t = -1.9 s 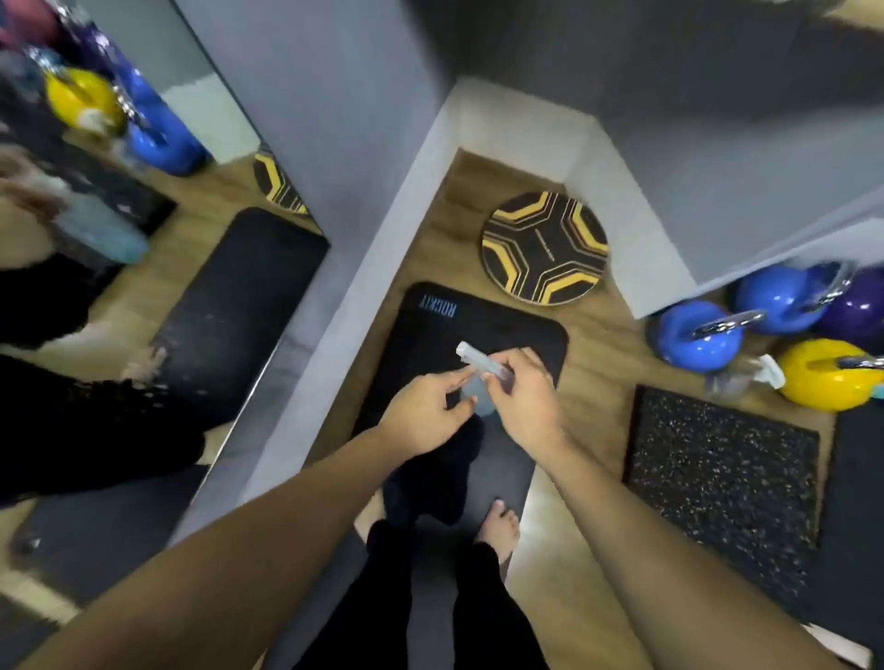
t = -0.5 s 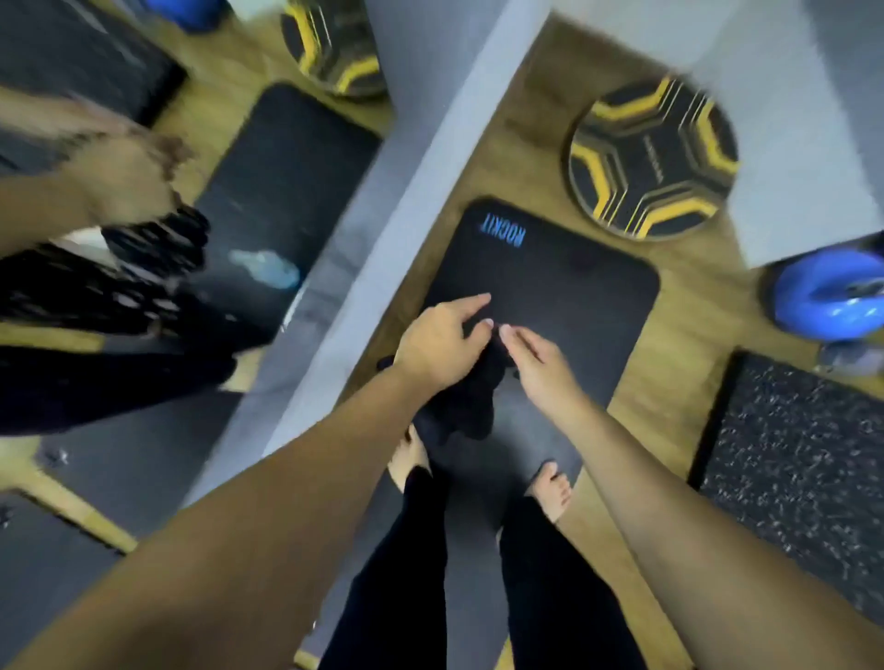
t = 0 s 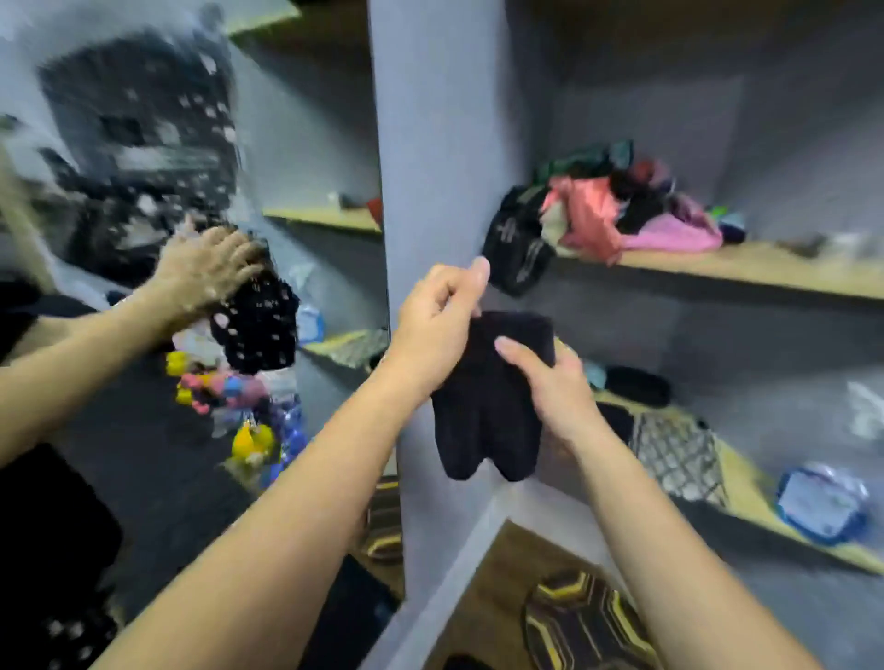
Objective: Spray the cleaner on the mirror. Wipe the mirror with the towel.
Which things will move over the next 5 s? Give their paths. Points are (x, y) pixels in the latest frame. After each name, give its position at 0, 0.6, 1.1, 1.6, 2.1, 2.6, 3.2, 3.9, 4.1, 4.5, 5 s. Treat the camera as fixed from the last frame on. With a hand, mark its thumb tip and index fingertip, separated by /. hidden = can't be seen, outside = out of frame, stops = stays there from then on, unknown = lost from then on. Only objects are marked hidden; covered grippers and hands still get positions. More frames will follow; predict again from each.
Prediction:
black towel: (490, 397) (451, 234) (403, 182) (430, 215) outside outside outside outside outside outside (263, 13)
left hand: (488, 257)/(484, 312) (472, 83)/(467, 157) (393, 56)/(410, 85) (227, 148)/(245, 125) outside outside outside outside outside outside (244, 28)/outside
right hand: (494, 345)/(494, 341) (487, 78)/(423, 130) (475, 68)/(460, 85) (508, 82)/(405, 69) outside outside outside outside outside outside (267, 14)/outside

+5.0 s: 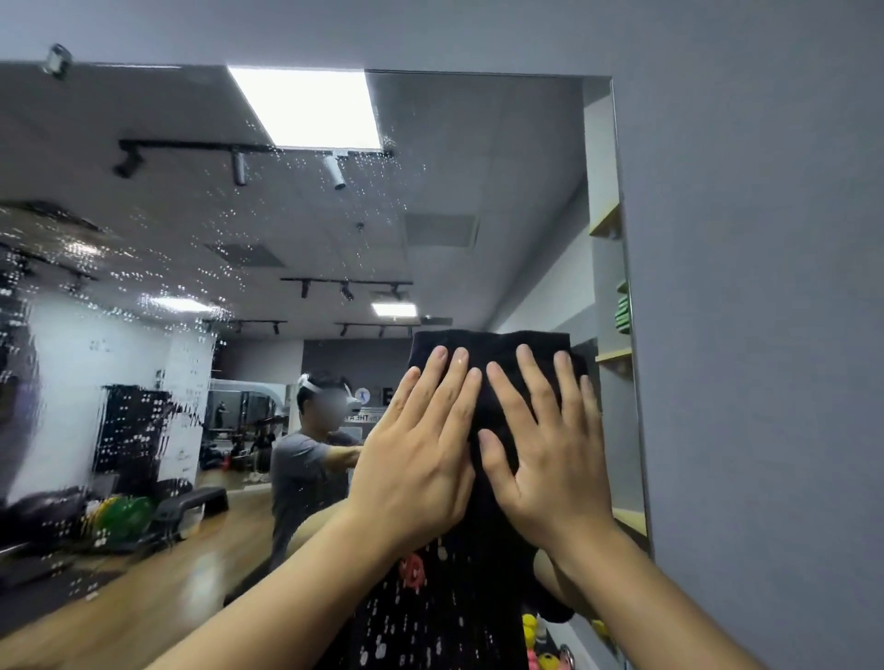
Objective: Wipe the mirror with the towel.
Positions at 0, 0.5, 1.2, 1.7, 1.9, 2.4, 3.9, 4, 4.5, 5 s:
black towel: (485, 428) (442, 206) (410, 212) (370, 348) (363, 243) (346, 174) (288, 215) (283, 241) (267, 347) (257, 147)
left hand: (464, 443)/(469, 368) (419, 190)/(423, 132) (383, 208)/(384, 149) (348, 370)/(351, 289) (340, 246)/(342, 180) (320, 175)/(322, 115) (252, 224)/(255, 159) (250, 257)/(251, 189) (226, 374)/(233, 297) (214, 136)/(222, 84)
right hand: (487, 430)/(494, 367) (445, 182)/(452, 140) (403, 202)/(415, 151) (364, 354)/(377, 296) (352, 230)/(363, 184) (335, 164)/(351, 121) (276, 202)/(290, 158) (271, 233)/(288, 187) (252, 353)/(273, 298) (234, 120)/(255, 89)

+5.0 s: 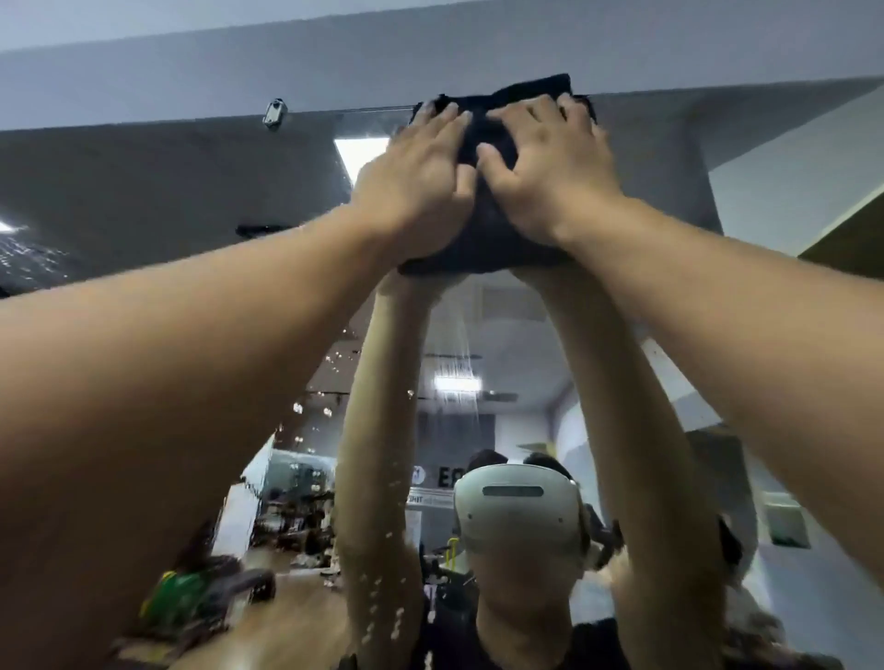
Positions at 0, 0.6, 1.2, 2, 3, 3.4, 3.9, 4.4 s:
black towel: (495, 180) (479, 194) (435, 550) (395, 380) (411, 140) (407, 165) (353, 309) (268, 502)
left hand: (464, 162)/(464, 112) (440, 185)/(441, 132) (367, 606)/(377, 461) (344, 381)/(367, 315) (372, 120)/(394, 107) (368, 152)/(380, 104) (289, 324)/(321, 245) (192, 548)/(234, 425)
right hand: (485, 144)/(497, 116) (469, 170)/(481, 135) (423, 562)/(448, 459) (379, 373)/(410, 311) (399, 96)/(416, 81) (394, 129)/(413, 105) (339, 294)/(367, 241) (255, 511)/(299, 423)

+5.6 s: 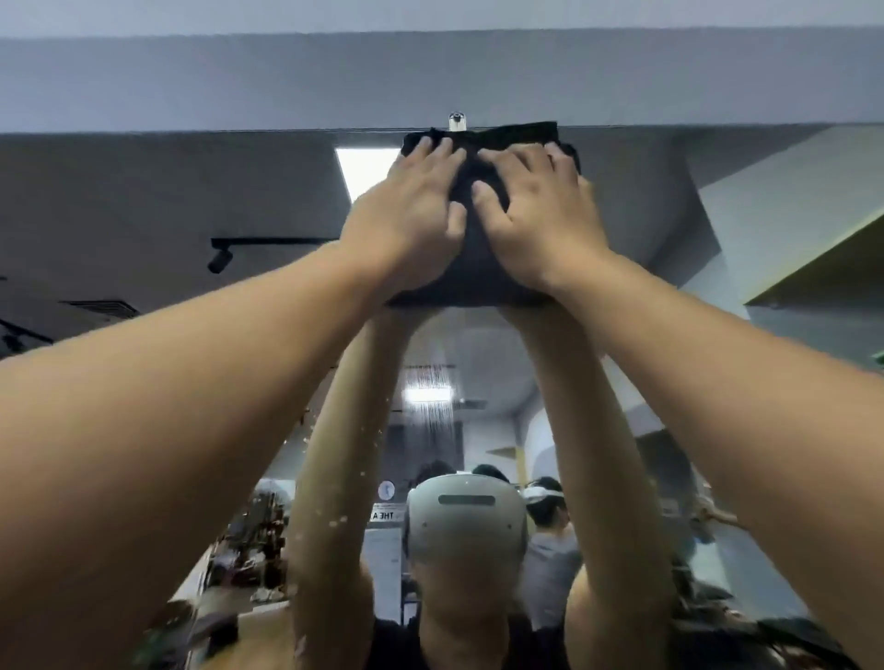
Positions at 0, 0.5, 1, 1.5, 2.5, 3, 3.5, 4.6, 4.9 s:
black towel: (481, 217) (471, 179) (432, 302) outside (327, 207) (304, 178) (235, 255) outside (89, 298)
left hand: (449, 195)/(453, 140) (438, 164)/(442, 115) (385, 316)/(391, 236) outside/(248, 658) (281, 186)/(295, 132) (255, 168)/(262, 165) (181, 266)/(196, 199) outside (24, 274)/(55, 217)
right hand: (479, 183)/(485, 154) (469, 145)/(473, 118) (429, 284)/(439, 233) outside/(332, 661) (310, 176)/(329, 146) (290, 151)/(306, 120) (222, 241)/(245, 194) outside/(35, 504) (54, 274)/(93, 231)

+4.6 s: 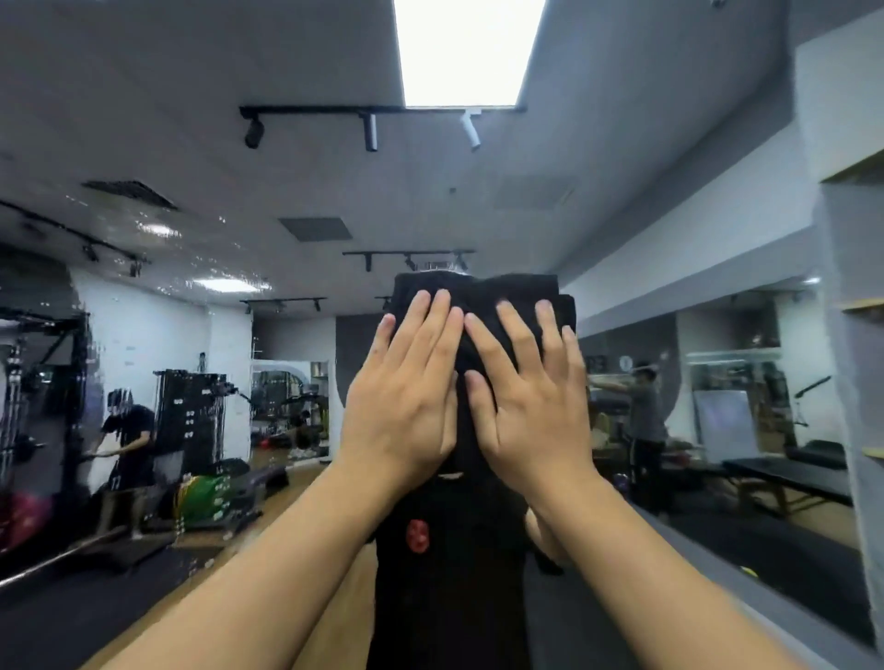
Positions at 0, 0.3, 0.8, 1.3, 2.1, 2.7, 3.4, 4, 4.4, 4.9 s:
black towel: (474, 373) (444, 168) (416, 32) (412, 88) (335, 425) (294, 366) (287, 46) (237, 154) (178, 332) (126, 565)
left hand: (444, 374)/(448, 313) (411, 145)/(410, 90) outside (380, 69)/(379, 15) (304, 444)/(302, 377) (259, 368)/(273, 307) (247, 23)/outside (189, 173)/(191, 105) (144, 357)/(153, 291) (100, 573)/(128, 493)
right hand: (473, 372)/(476, 320) (439, 145)/(439, 104) outside (402, 64)/(405, 17) (333, 438)/(346, 375) (289, 364)/(304, 310) outside (215, 138)/(226, 87) (171, 341)/(190, 288) (129, 562)/(156, 497)

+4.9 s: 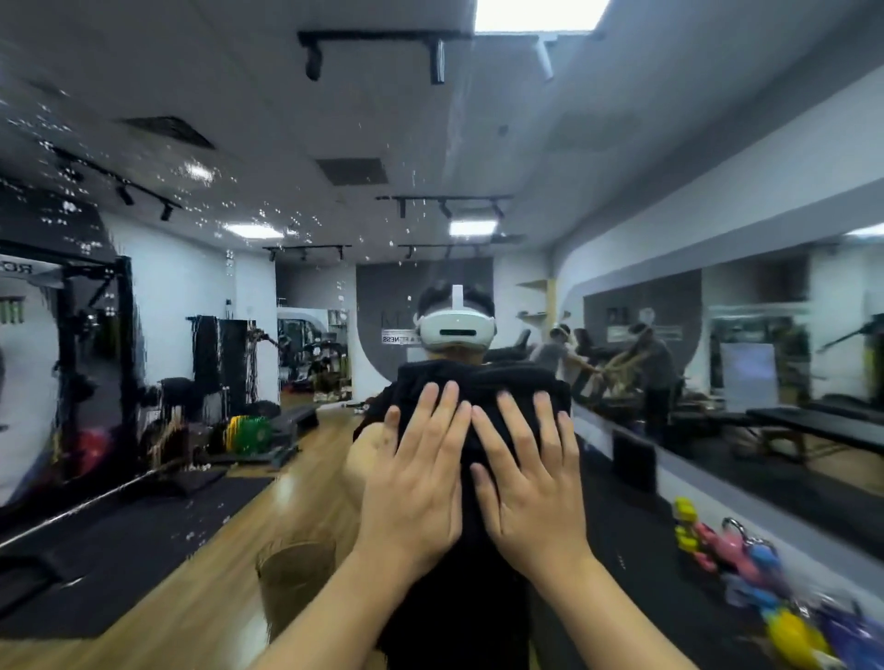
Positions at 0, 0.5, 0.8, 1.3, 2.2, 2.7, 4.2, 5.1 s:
black towel: (477, 456) (447, 158) (425, 20) outside (351, 351) (312, 404) (242, 69) (164, 455)
left hand: (453, 463)/(462, 399) (413, 140)/(421, 87) outside outside (319, 366)/(324, 310) (281, 406)/(300, 354) (188, 53)/(206, 18) (128, 457)/(166, 410)
right hand: (481, 454)/(481, 403) (446, 138)/(447, 93) outside outside (352, 355)/(359, 301) (314, 399)/(320, 351) (221, 38)/outside (167, 450)/(185, 402)

